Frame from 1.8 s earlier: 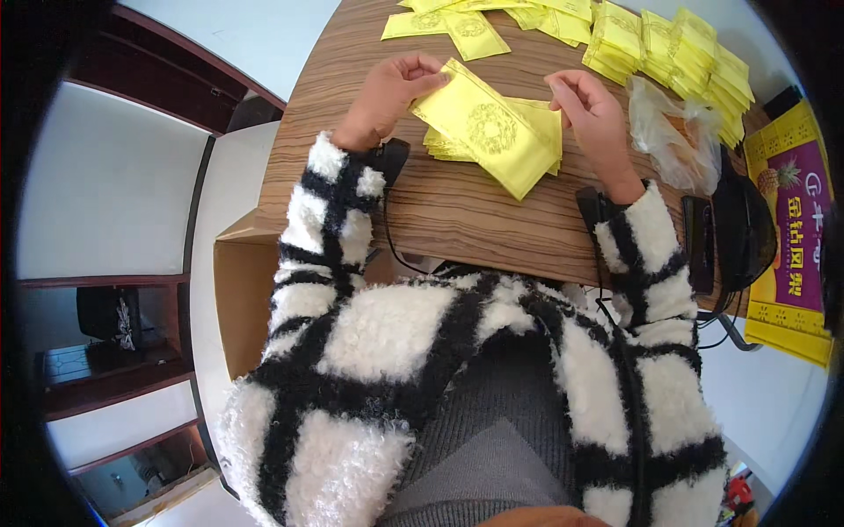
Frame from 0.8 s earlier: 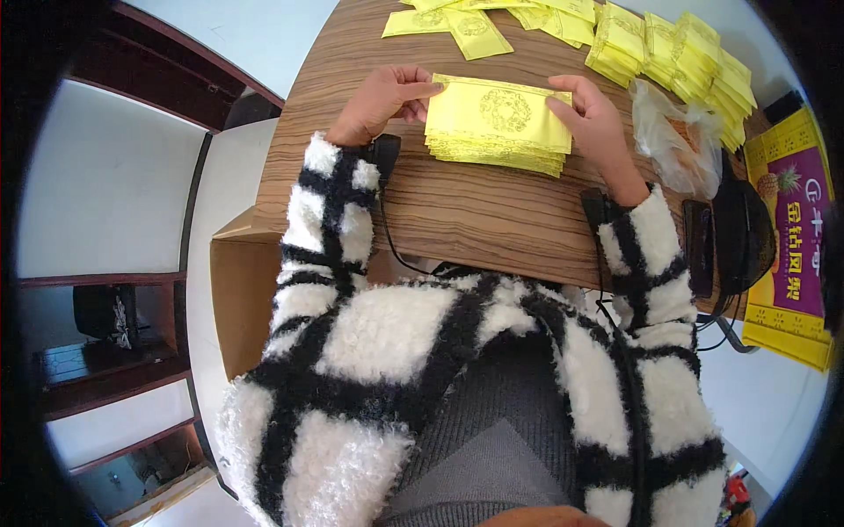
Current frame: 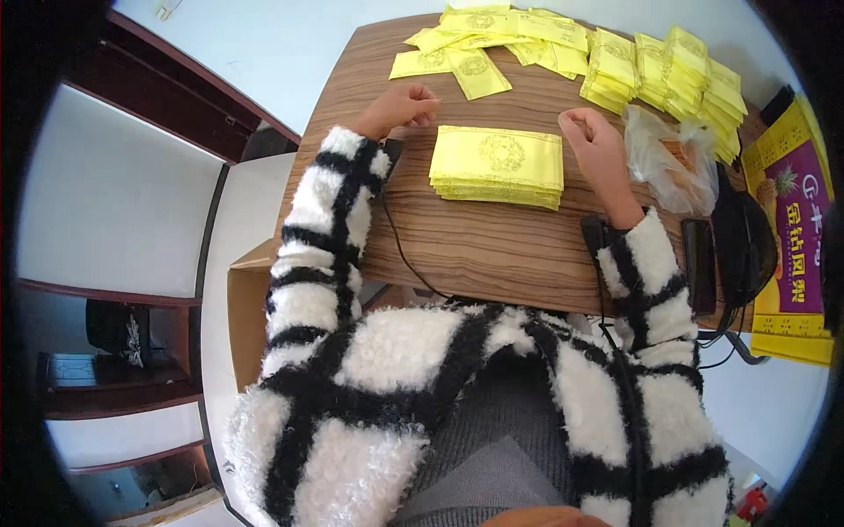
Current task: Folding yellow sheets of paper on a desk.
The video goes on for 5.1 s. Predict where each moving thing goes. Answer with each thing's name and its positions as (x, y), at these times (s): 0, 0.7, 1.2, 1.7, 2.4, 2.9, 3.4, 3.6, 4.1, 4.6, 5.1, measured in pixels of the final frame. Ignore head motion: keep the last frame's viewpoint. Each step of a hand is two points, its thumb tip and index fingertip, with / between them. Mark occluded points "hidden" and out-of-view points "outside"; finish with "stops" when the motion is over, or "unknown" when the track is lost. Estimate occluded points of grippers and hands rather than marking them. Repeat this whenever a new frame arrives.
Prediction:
folded yellow paper: (422, 62) (422, 62) (407, 51) (435, 52) (432, 62) (429, 69) (409, 122) (407, 129) stops
folded yellow paper: (477, 72) (477, 72) (477, 72) (477, 72) (472, 65) (477, 82) (473, 108) stops
folded yellow paper: (429, 40) (429, 40) (429, 40) (429, 40) (429, 40) (423, 40) (411, 69) (419, 73) (414, 76) (383, 60) (427, 65)
folded yellow paper: hidden hidden hidden hidden hidden (452, 43) (443, 77) (435, 87) stops
folded yellow paper: hidden hidden hidden hidden hidden (453, 28) (453, 28) (453, 28) (453, 28) (449, 49) (521, 96)
left hand: (440, 101)/(433, 109) (483, 68)/(465, 37) (469, 85)/(456, 53) (452, 76)/(443, 56) (460, 58)/(440, 31) (450, 81)/(437, 54) (438, 118)/(422, 94) (424, 111)/(410, 97) (412, 76)/(393, 79) (374, 62)/(371, 70) (372, 58)/(387, 58)
right hand: (562, 119)/(566, 121) (556, 107)/(557, 105) (557, 111)/(556, 108) (562, 113)/(561, 112) (548, 100)/(548, 99) (548, 107)/(546, 106) (559, 123)/(557, 123) (562, 126)/(561, 126) (556, 119)/(555, 120) (554, 122)/(552, 123) (564, 118)/(560, 118)

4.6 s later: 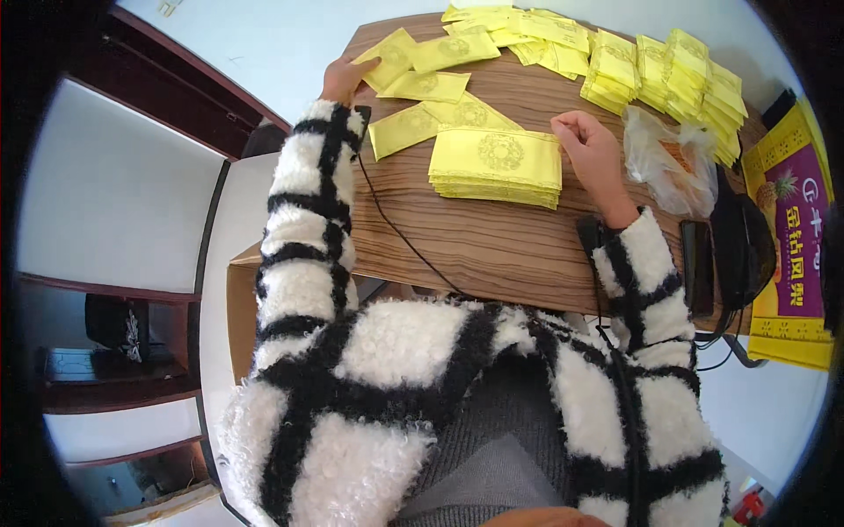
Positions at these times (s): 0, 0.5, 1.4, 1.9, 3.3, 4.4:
folded yellow paper: (404, 129) (404, 129) (404, 129) hidden (402, 75) (521, 152)
folded yellow paper: (389, 59) (432, 65) (501, 139) (494, 157) (498, 152) hidden
folded yellow paper: (454, 50) (525, 95) (524, 87) stops
left hand: (380, 61)/(377, 69) (378, 57)/(393, 57) (451, 106)/(445, 118) (449, 126)/(437, 132) (379, 89)/(383, 77) (519, 156)/(519, 132)
right hand: (556, 124)/(554, 124) (565, 119)/(561, 120) (550, 134)/(555, 147) (536, 158)/(552, 167) (566, 121)/(571, 138) (568, 136)/(580, 148)

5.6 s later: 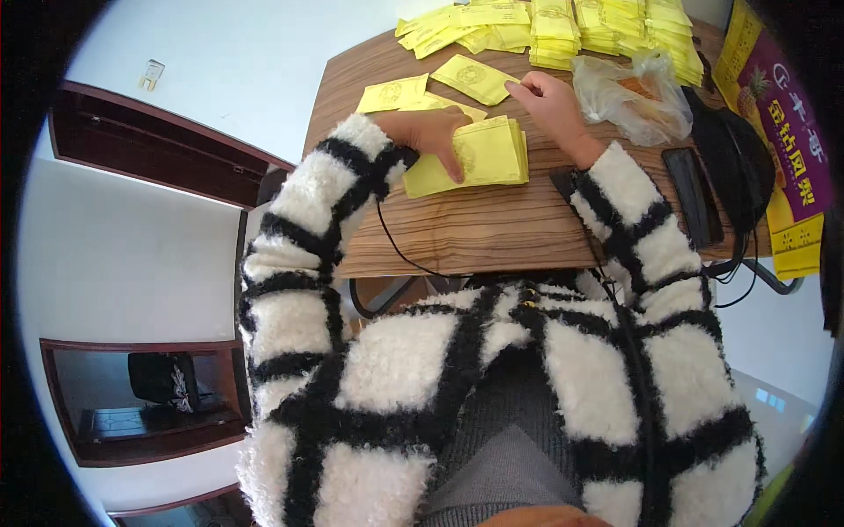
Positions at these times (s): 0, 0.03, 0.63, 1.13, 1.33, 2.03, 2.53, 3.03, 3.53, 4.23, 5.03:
stack of folded yellow papers: (470, 157) (471, 158) (470, 161) (469, 161) (469, 162) (462, 141) (456, 149) stops
left hand: (461, 182)/(473, 146) (460, 181)/(472, 141) (458, 184)/(470, 140) (457, 184)/(474, 137) (456, 184)/(480, 135) (455, 172)/(454, 111) (453, 177)/(447, 122) (454, 175)/(443, 132) (455, 174)/(444, 133) (461, 173)/(444, 126) (462, 175)/(446, 133)
right hand: (506, 86)/(520, 94) (507, 86)/(521, 93) (508, 87)/(522, 95) (507, 108)/(523, 117) (503, 102)/(517, 122) (503, 80)/(491, 99) (487, 103)/(481, 114) (494, 95)/(484, 114) (496, 94)/(486, 111) (487, 96)/(469, 100) (507, 85)/(486, 95)

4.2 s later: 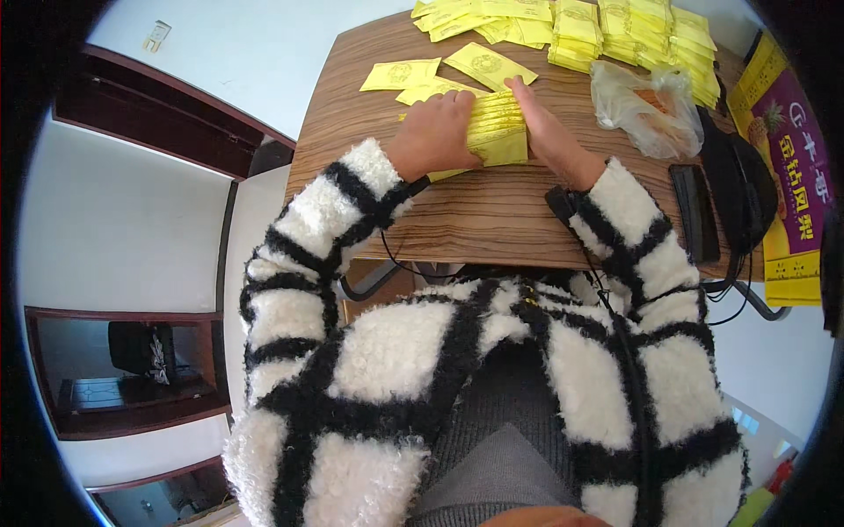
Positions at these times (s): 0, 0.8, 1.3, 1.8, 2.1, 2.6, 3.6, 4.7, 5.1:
stack of folded yellow papers: (475, 129) (477, 129) (477, 130) (482, 132) (484, 125) (456, 94) stops
left hand: (477, 156)/(465, 106) (478, 158)/(467, 113) (472, 156)/(465, 112) (475, 154)/(469, 113) (477, 152)/(470, 108) (438, 88)/(460, 73) (410, 81)/(462, 75) (414, 82)/(463, 75) (419, 83)/(465, 76)
right hand: (517, 80)/(493, 83) (537, 73)/(511, 80) (538, 72)/(514, 78) (544, 70)/(522, 75) (546, 71)/(522, 74) (540, 62)/(514, 64) (482, 80)/(476, 66) (470, 90)/(473, 68) (469, 93)/(474, 68)

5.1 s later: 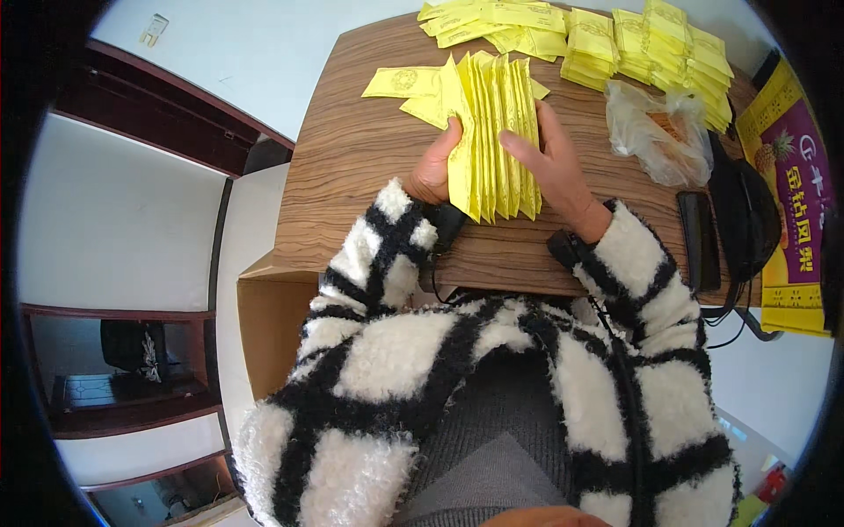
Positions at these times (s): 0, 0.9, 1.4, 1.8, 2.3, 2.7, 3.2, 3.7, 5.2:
stack of folded yellow papers: (491, 136) (495, 135) (490, 128) (352, 117) (305, 162) (297, 183) (315, 175) (400, 162) (456, 148)
folded yellow paper: (422, 109) (422, 109) (422, 109) (422, 109) (422, 109) (390, 175) (409, 179) hidden hidden
left hand: (444, 114)/(495, 106) (455, 112)/(500, 105) (450, 105)/(491, 102) (313, 116)/(349, 89) (275, 166)/(293, 139) (271, 180)/(286, 154) (288, 171)/(310, 147) (368, 157)/(400, 135) (433, 139)/(466, 125)
right hand: (504, 133)/(508, 101) (498, 141)/(508, 99) (506, 125)/(506, 91) (478, 151)/(472, 142) (435, 184)/(439, 171) (403, 168)/(419, 144) (413, 164)/(432, 151) (447, 155)/(451, 141) (488, 129)/(479, 121)

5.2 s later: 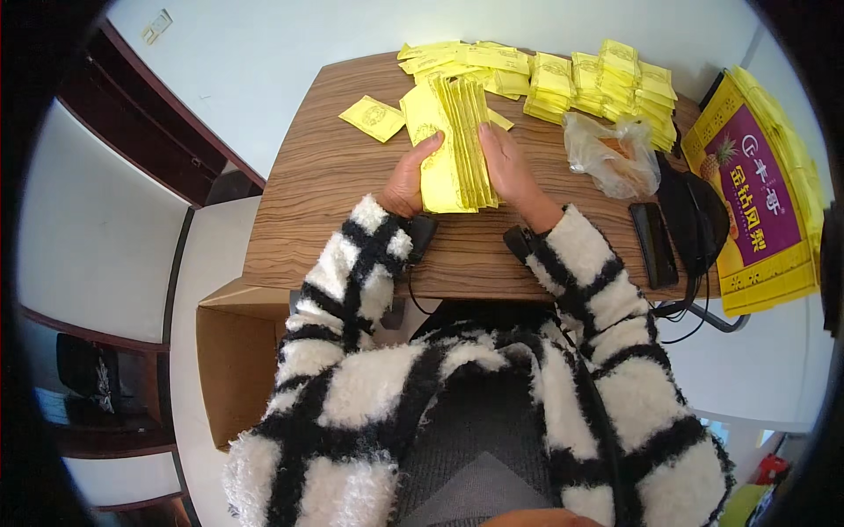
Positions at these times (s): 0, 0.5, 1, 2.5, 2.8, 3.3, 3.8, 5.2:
stack of folded yellow papers: (451, 145) (427, 151) (443, 147) (461, 142) (451, 144) (432, 148) (391, 163) (351, 244)
left hand: (436, 133)/(460, 128) (416, 135)/(442, 126) (425, 130)/(451, 121) (442, 121)/(462, 118) unknown
right hand: (479, 128)/(468, 126) (434, 143)/(456, 99) (475, 136)/(481, 108) (624, 151)/(630, 151) (631, 144)/(636, 146) (568, 120)/(566, 123) (438, 151)/(437, 152) (370, 261)/(369, 228)

